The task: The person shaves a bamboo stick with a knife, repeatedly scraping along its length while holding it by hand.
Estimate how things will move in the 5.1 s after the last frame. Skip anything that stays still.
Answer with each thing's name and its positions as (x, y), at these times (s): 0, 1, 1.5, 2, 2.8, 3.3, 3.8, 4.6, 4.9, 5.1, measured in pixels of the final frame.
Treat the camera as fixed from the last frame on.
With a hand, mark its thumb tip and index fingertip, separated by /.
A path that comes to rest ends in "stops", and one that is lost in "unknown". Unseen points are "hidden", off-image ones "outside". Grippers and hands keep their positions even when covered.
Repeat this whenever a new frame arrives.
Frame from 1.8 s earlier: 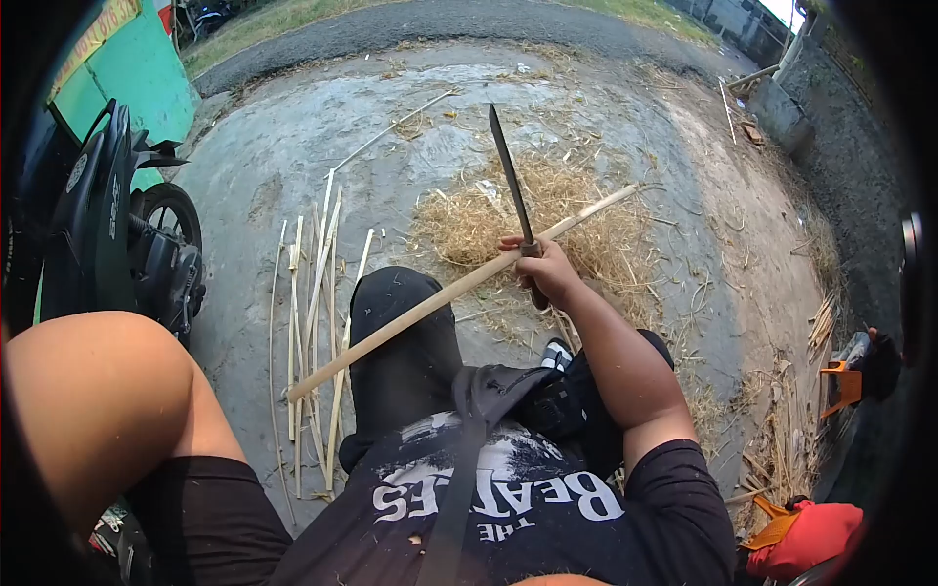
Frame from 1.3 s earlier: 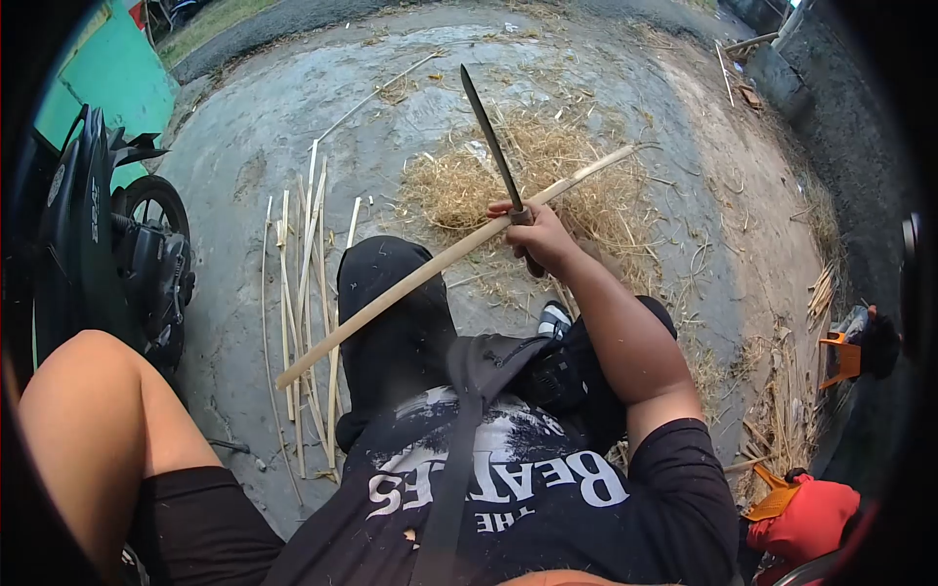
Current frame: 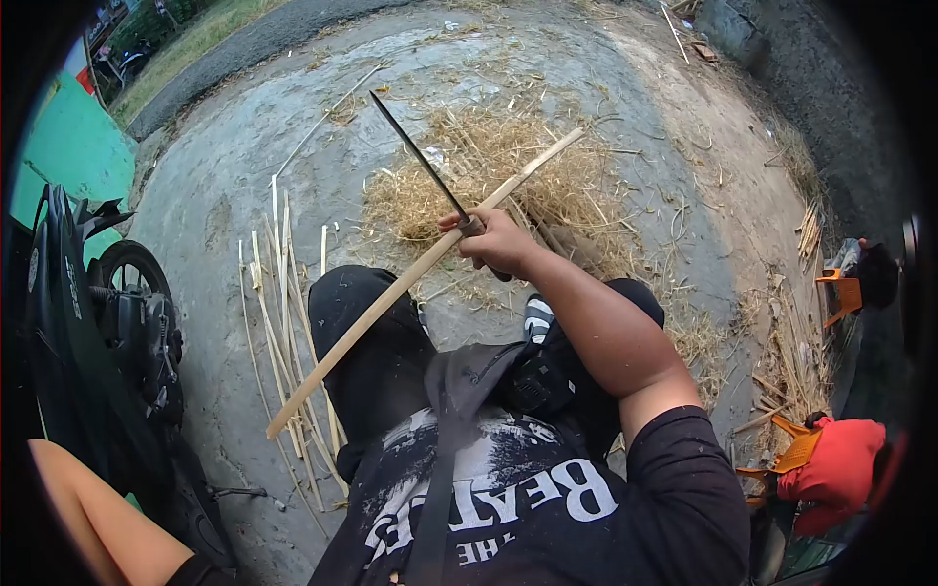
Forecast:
long knife with wooden handle: (441, 185) (397, 214) (388, 247) (414, 208) (394, 226) (455, 179) (448, 176) (388, 218) (387, 211) (420, 172)
long flat bamboo stick: (427, 262) (428, 232) (429, 212) (421, 224) (429, 221) (426, 234) (421, 236) (421, 206) (418, 205) (406, 198)
right hand: (462, 249)/(443, 229) (464, 241)/(462, 219) (464, 254)/(461, 245) (474, 240)/(471, 235) (468, 251)/(466, 242) (497, 227)/(498, 223) (497, 219)/(500, 199) (465, 223)/(475, 214) (466, 221)/(473, 213) (479, 205)/(487, 201)

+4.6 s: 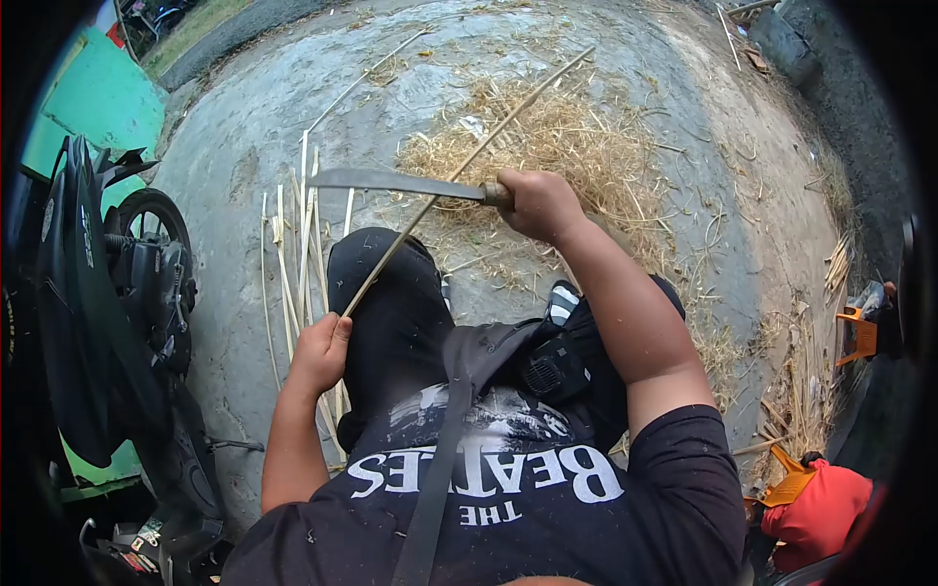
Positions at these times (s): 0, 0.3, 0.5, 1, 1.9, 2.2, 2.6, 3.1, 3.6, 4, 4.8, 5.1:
long knife with wooden handle: (418, 185) (418, 178) (457, 140) (432, 156) (430, 190) (435, 176) (428, 171) (417, 192) (415, 183) (418, 171) (443, 151) (404, 218)
long flat bamboo stick: (454, 176) (451, 175) (439, 166) (436, 168) (458, 188) (455, 187) (442, 175) (444, 181) (440, 186) (429, 188) (433, 181) (449, 188)
right hand: (500, 199)/(510, 191) (501, 197)/(509, 189) (516, 182)/(525, 179) (502, 193)/(508, 187) (514, 211)/(517, 200) (515, 208)/(517, 198) (503, 203)/(512, 198) (502, 201)/(506, 194) (493, 202)/(500, 196) (496, 205)/(502, 198) (509, 185)/(512, 182) (489, 210)/(493, 205)

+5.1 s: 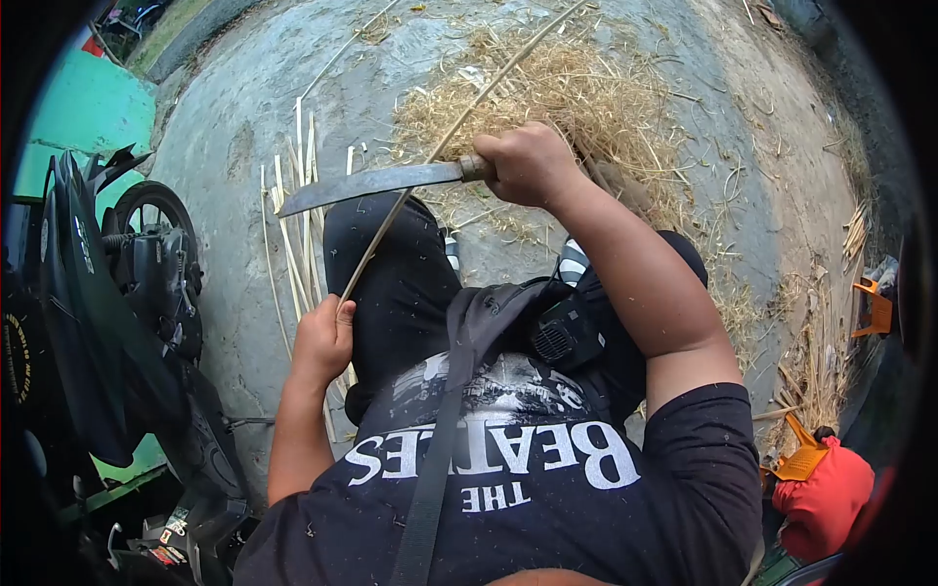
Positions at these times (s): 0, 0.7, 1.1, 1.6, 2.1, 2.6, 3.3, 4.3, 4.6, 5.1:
long knife with wooden handle: (396, 177) (425, 106) (447, 87) (421, 130) (415, 131) (406, 152) (422, 123) (405, 192) (426, 126) (410, 164)
long flat bamboo stick: (444, 141) (422, 125) (428, 126) (431, 152) (437, 154) (439, 146) (436, 147) (440, 159) (423, 156) (432, 163)
left hand: (352, 300)/(338, 322) (340, 292)/(338, 315) (338, 296)/(335, 321) (343, 318)/(350, 349) (348, 320)/(345, 344) (349, 320)/(348, 344) (342, 329)/(344, 358) (340, 341)/(341, 357) (345, 347)/(342, 359) (342, 360)/(339, 370)
right hand: (488, 162)/(493, 156) (500, 148)/(508, 141) (518, 134)/(526, 127) (505, 161)/(509, 149) (500, 156)/(504, 147) (502, 149)/(512, 143) (514, 142)/(520, 133) (503, 179)/(501, 168) (520, 145)/(521, 137) (500, 153)/(508, 148)

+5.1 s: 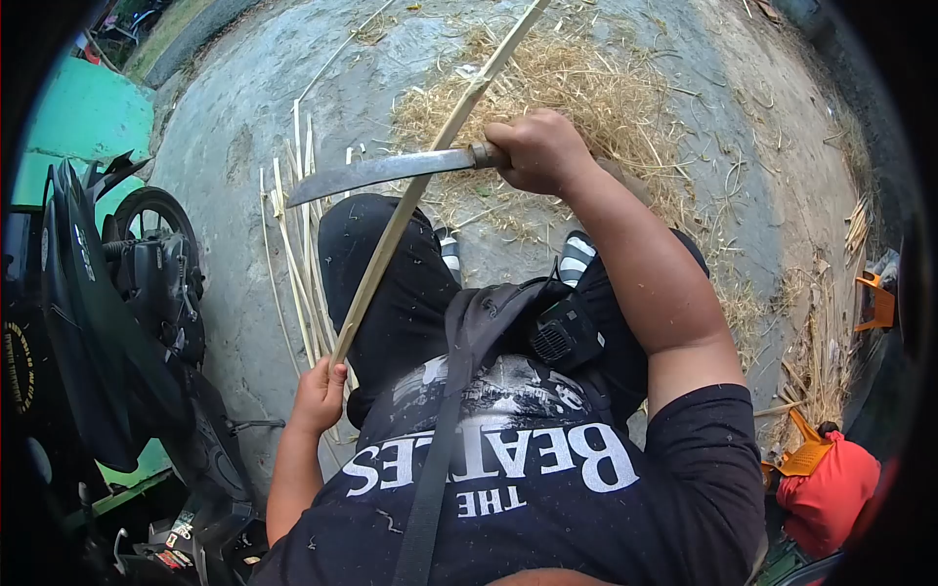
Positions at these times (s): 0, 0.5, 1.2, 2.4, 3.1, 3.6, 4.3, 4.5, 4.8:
long knife with wooden handle: (406, 166) (426, 131) (472, 55) (459, 67) (469, 53) (459, 74) (432, 132) (499, 57) (493, 54)
long flat bamboo stick: (429, 164) (420, 168) (420, 160) (412, 160) (416, 149) (427, 157) (424, 189) (418, 191) (419, 183)
left hand: (343, 363)/(340, 373) (343, 367)/(341, 378) (343, 362)/(339, 369) (346, 352)/(339, 358) (339, 356)/(335, 360) (339, 357)/(335, 367) (327, 384)/(322, 396) (328, 383)/(322, 393) (332, 380)/(327, 386)
right hand: (497, 153)/(505, 147) (510, 135)/(522, 136) (534, 106)/(545, 106) (525, 116)/(536, 122) (541, 101)/(549, 101) (535, 112)/(543, 109) (523, 131)/(527, 127) (562, 106)/(565, 105) (568, 98)/(571, 99)

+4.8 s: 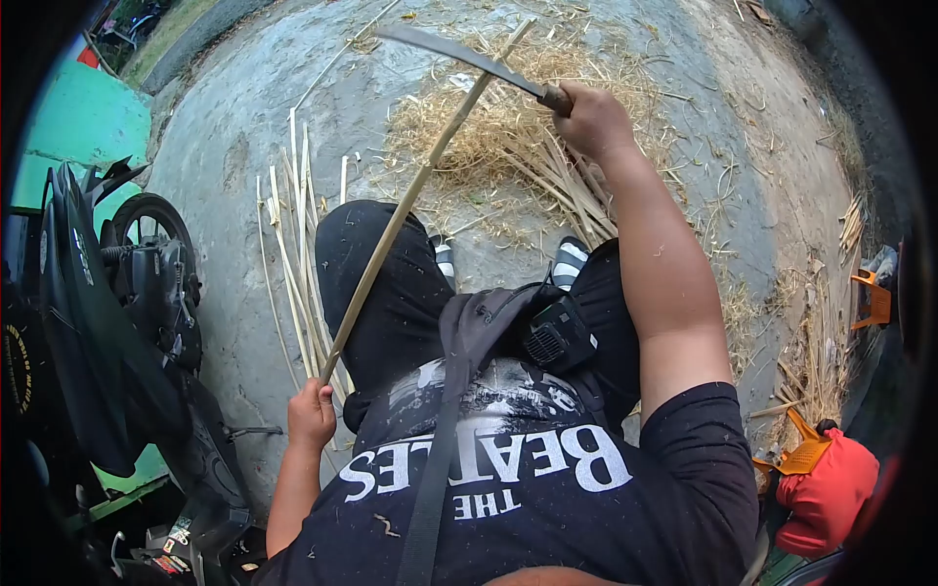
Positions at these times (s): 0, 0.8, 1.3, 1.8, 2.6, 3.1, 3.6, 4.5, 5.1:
long knife with wooden handle: (485, 63) (456, 104) (576, 35) (415, 137) (383, 194) (373, 214) (394, 149) (463, 63) (427, 107)
long flat bamboo stick: (413, 190) (426, 190) (428, 178) (412, 171) (413, 171) (411, 173) (404, 168) (417, 153) (416, 153)
left hand: (329, 384)/(324, 391) (325, 379)/(319, 384) (329, 369)/(323, 382) (349, 347)/(354, 361) (356, 337)/(338, 346) stops
right hand: (558, 105)/(562, 106) (553, 107)/(561, 108) (576, 88)/(585, 84) (504, 160)/(509, 144) (468, 188)/(473, 178) (459, 188)/(466, 181) (477, 157)/(483, 150) (519, 114)/(525, 109) (504, 142)/(506, 134)

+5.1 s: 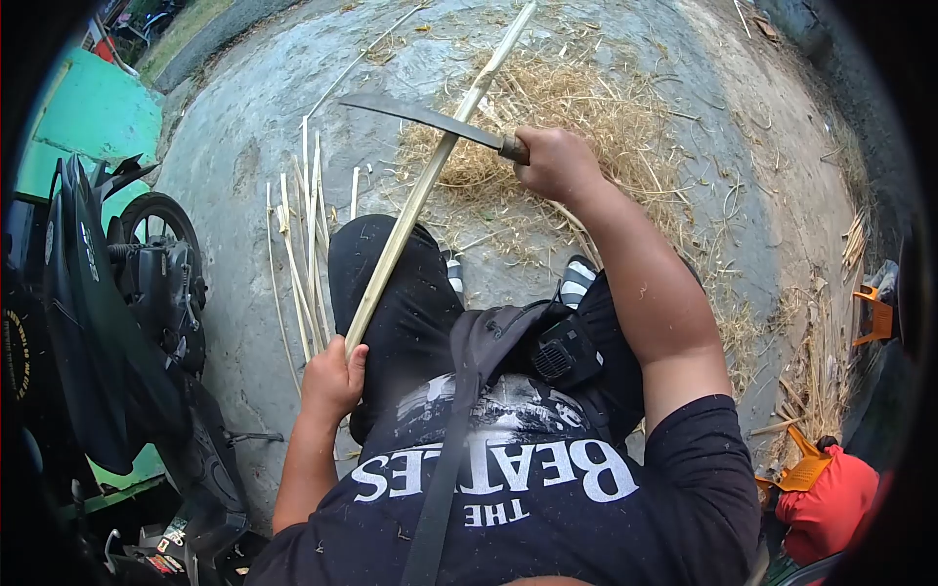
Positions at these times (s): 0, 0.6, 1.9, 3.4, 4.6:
long knife with wooden handle: (446, 125) (395, 235) (400, 226) (406, 194) (492, 114)
long flat bamboo stick: (432, 170) (430, 174) (441, 170) (438, 175) (454, 199)
left hand: (365, 346)/(344, 359) (367, 347)/(346, 358) (367, 339)/(347, 353) (368, 340)/(346, 352) (358, 368)/(337, 372)
right hand: (520, 162)/(522, 154) (481, 204)/(483, 196) (487, 198)/(491, 189) (486, 176)/(497, 173) (557, 151)/(555, 145)

